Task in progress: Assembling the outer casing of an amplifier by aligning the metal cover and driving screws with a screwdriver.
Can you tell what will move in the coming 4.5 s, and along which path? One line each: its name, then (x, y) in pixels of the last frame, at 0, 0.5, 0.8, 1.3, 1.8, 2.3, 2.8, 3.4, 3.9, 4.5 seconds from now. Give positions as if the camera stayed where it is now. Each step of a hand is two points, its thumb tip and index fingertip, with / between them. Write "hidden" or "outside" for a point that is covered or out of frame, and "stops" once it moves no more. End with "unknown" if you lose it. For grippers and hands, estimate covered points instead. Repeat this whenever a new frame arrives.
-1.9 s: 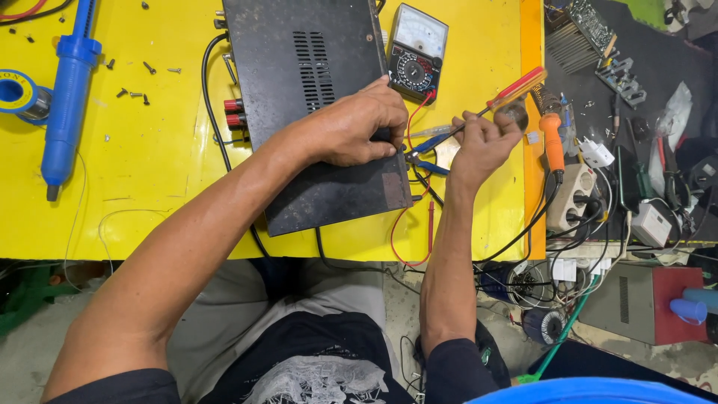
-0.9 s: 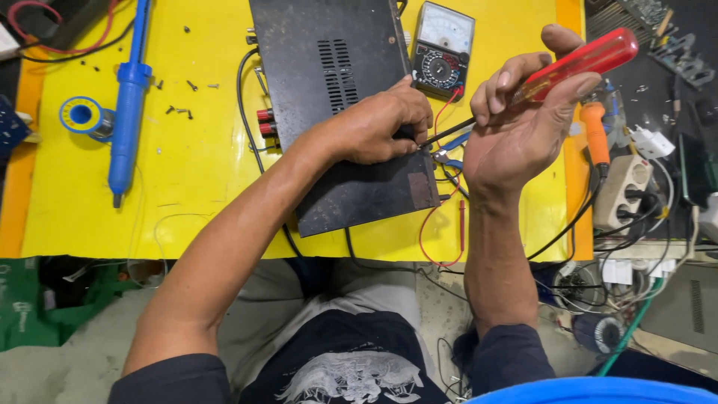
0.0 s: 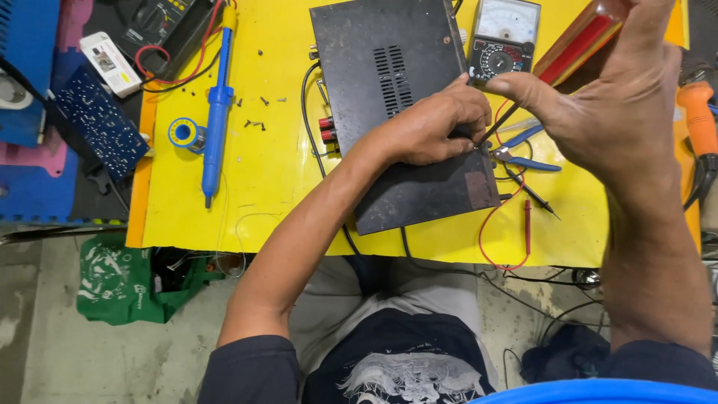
red-handled screwdriver: (545, 76) (544, 93) (547, 94) (537, 92) (537, 99) (537, 98) (535, 101) (540, 106) (531, 103) (529, 99)
left hand: (472, 144)/(469, 145) (489, 157)/(482, 147) (480, 157)/(477, 144) (473, 154)/(477, 141) (476, 156)/(480, 145) (463, 143)/(481, 144) (466, 141)/(484, 141) (469, 141)/(485, 139) (490, 153)/(484, 147) (489, 150)/(499, 149)
right hand: (484, 82)/outside (526, 72)/(578, 45) (524, 54)/(526, 49) (539, 81)/(539, 70) (522, 93)/(575, 85) (527, 99)/(547, 83) (525, 93)/(570, 88) (540, 114)/(567, 90) (637, 33)/(561, 96) (629, 1)/(581, 32)

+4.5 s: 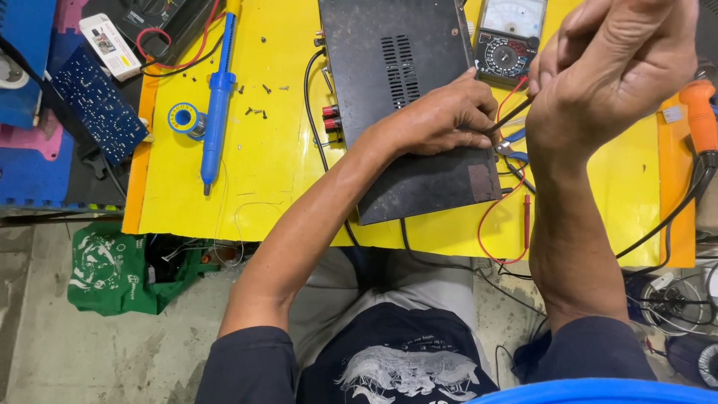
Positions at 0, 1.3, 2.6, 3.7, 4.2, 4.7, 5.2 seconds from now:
red-handled screwdriver: (538, 92) (526, 86) (537, 89) (531, 83) (536, 83) (524, 89) (552, 101)
left hand: (491, 147)/(501, 146) (486, 142)/(499, 142) (485, 144)/(503, 142) (485, 142)/(496, 142) (484, 141)/(485, 142) (474, 131)/(490, 130) (266, 44)/(273, 46)
right hand: outside/(592, 26) (548, 54)/outside (536, 33)/(562, 23) (520, 29)/(561, 37) (569, 43)/(561, 12) (534, 50)/(554, 6) (576, 69)/(621, 12)

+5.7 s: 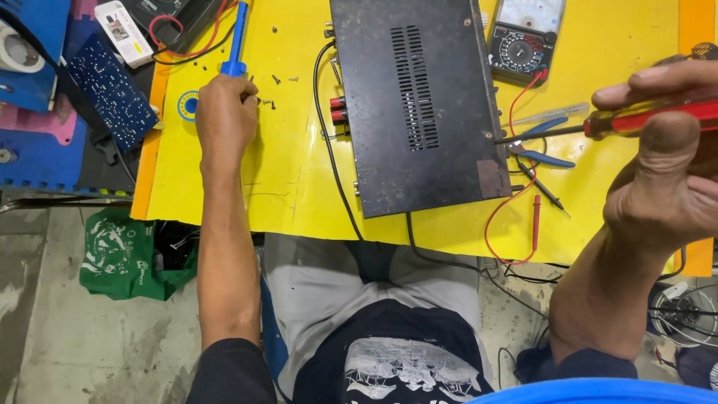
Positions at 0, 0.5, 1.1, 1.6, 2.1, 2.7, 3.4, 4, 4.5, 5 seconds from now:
red-handled screwdriver: (600, 125) (608, 138) (604, 134) (603, 124) (591, 130) (533, 123) (537, 60) (524, 34) (513, 18) (547, 24)
left hand: (246, 97)/(254, 91) (262, 94)/(261, 99) (357, 64)/(359, 67) (261, 79)/(254, 100) (246, 101)/(250, 97) (373, 94)/(375, 92) (435, 13)/outside outside outside outside
right hand: (683, 108)/(651, 90) (691, 112)/(675, 102) (645, 88)/(694, 33) (569, 99)/(578, 90) (556, 114)/(565, 106) (490, 114)/(495, 94) (499, 53)/(502, 53) (492, 31)/(494, 37) (480, 19)/(489, 21) (480, 25)/(463, 2)

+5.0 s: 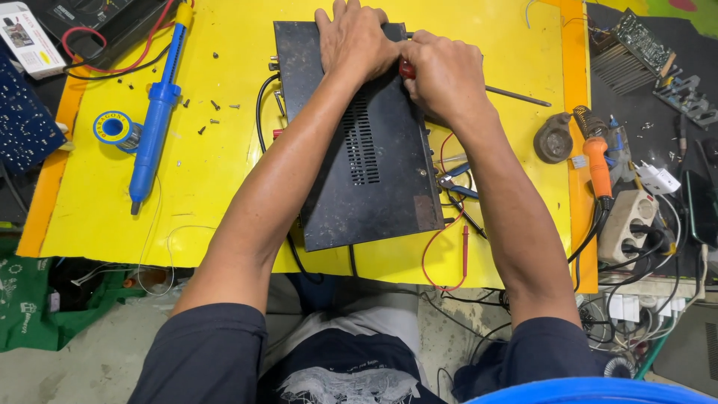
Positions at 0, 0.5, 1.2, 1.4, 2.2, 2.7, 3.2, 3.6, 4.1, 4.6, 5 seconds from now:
red-handled screwdriver: (466, 83) (431, 64) (429, 65) (446, 73) (428, 68) (426, 65) (422, 64) (418, 61) (414, 62) (421, 63) (423, 64)
left hand: (405, 40)/(383, 31) (417, 39)/(380, 34) stops
right hand: (412, 77)/(397, 56) (408, 69)/(412, 66) (408, 71)/(416, 69) (413, 72)/(414, 63) (403, 70)/(402, 65) (403, 71)/(416, 67) (400, 72)/(420, 71) (400, 68)/(419, 70) (402, 68)/(417, 74) (401, 72)/(411, 60) (402, 71)/(418, 68)

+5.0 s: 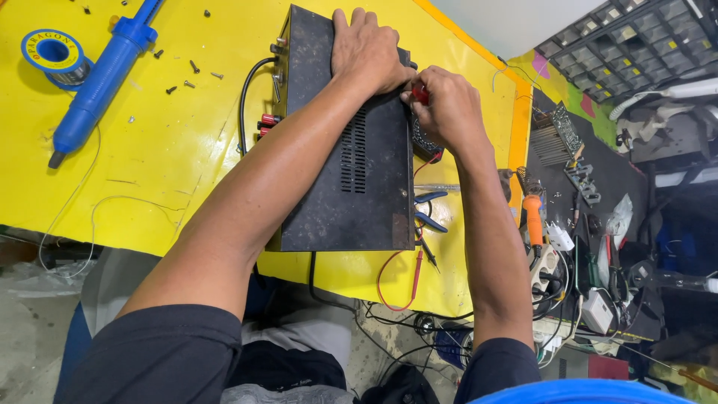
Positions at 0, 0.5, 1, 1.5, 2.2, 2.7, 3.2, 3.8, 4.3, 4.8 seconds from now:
red-handled screwdriver: (426, 95) (445, 104) (445, 106) (494, 76) (508, 56) (500, 42) (493, 36) (497, 42) (498, 38) (496, 35)
right hand: (406, 96)/(422, 98) (409, 95)/(417, 88) (407, 95)/(422, 93) (489, 66)/(483, 33) (558, 14)/(569, 4) (522, 5)/(526, 14) (525, 19)/(491, 34) (507, 14)/(508, 40) (514, 7)/(517, 34) (506, 28)/(511, 10)

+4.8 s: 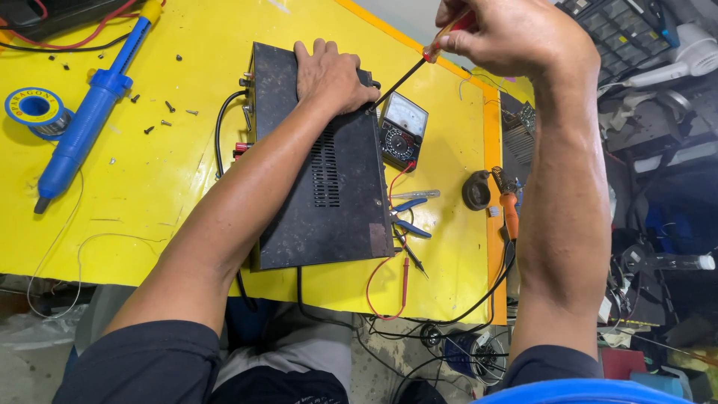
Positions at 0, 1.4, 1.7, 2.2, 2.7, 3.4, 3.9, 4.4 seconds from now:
red-handled screwdriver: (433, 52) (426, 60) (415, 65) (432, 48) (426, 49) (416, 52) (429, 50) (422, 57)
left hand: (382, 91)/(353, 79) (381, 92)/(366, 67) (365, 105)/(375, 105) (370, 112)/(372, 107) stops
right hand: (440, 44)/(443, 28) outside/(455, 39) outside/(426, 24) (487, 1)/outside outside/(466, 19) outside/(441, 24) (465, 2)/(465, 25) outside/(451, 40)

